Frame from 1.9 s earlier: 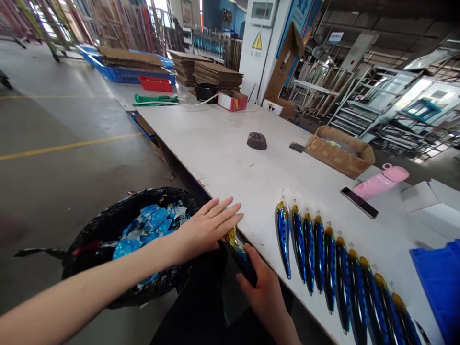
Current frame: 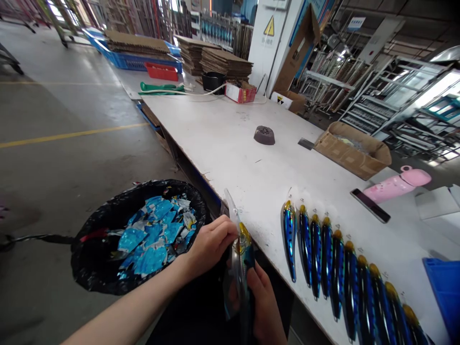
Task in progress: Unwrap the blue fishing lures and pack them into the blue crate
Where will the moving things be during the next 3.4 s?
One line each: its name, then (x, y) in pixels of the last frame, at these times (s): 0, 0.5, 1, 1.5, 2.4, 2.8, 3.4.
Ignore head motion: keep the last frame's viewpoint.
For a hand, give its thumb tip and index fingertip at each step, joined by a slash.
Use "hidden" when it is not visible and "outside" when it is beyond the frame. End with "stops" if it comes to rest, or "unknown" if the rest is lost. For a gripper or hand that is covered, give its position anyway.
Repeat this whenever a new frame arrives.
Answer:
blue fishing lure with yellow head: (244, 270) (246, 275) (241, 259) (239, 260) (241, 276) (238, 277) (248, 254)
blue protective wrapping film: (226, 228) (223, 239) hidden hidden (231, 230) (223, 238) (165, 235)
left hand: (236, 230)/(236, 240) (219, 228)/(221, 233) (232, 236)/(232, 230) (232, 236)/(230, 228) (233, 232)/(231, 212) (228, 249)/(230, 239) (168, 240)/(171, 238)
right hand: (248, 266)/(232, 263) (261, 266)/(230, 275) (239, 280)/(245, 251) (237, 277)/(247, 252) (253, 268)/(229, 275) (245, 278)/(228, 275) (250, 273)/(255, 249)

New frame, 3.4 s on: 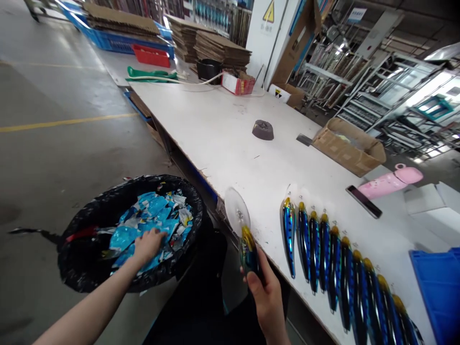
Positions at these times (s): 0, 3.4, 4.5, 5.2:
blue fishing lure with yellow head: (288, 233) outside outside outside
blue fishing lure with yellow head: (249, 254) hidden outside outside
left hand: (164, 238)/(167, 236) outside outside outside

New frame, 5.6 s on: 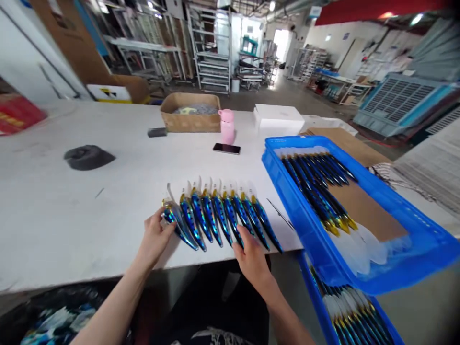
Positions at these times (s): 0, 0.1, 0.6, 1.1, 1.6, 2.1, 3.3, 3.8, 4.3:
blue fishing lure with yellow head: (179, 225) (177, 230) (177, 223) (171, 223) (160, 232) (166, 232) (367, 194) (359, 204) (346, 204)
blue fishing lure with yellow head: (192, 220) (192, 220) (192, 220) (177, 225) (168, 226) (177, 223) hidden hidden (443, 302)
blue fishing lure with yellow head: (201, 215) (201, 215) (201, 215) (190, 218) (189, 220) (191, 219) hidden hidden outside
left hand: (172, 220)/(161, 209) (171, 220)/(160, 209) (166, 218)/(159, 208) (166, 220)/(155, 212) (165, 228)/(155, 212) (167, 224)/(168, 220) (355, 196)/(377, 193) (351, 205)/(369, 207) (350, 206)/(361, 209)
right hand: (238, 245)/(235, 227) (223, 242)/(220, 223) (191, 249)/(198, 223) (182, 232)/(189, 226) (179, 232)/(183, 231) (170, 235)/(176, 229) unknown

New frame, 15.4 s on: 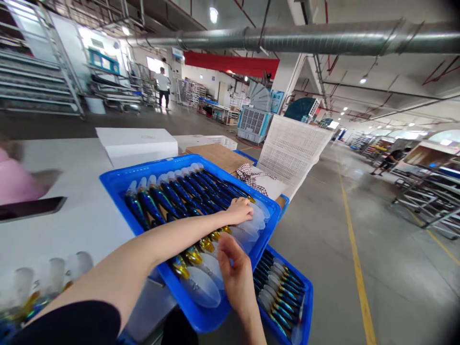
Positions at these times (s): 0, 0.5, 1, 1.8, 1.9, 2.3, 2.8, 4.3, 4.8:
blue fishing lure with yellow head: hidden hidden outside outside outside outside hidden (242, 254) (241, 252)
blue fishing lure with yellow head: hidden hidden (60, 343) outside outside outside outside outside outside
left hand: (252, 219)/(251, 217) (245, 221)/(247, 214) outside outside outside outside unknown
right hand: (220, 250)/(216, 239) (221, 251)/(225, 234) outside/(108, 321) outside outside outside/(175, 339) outside outside outside

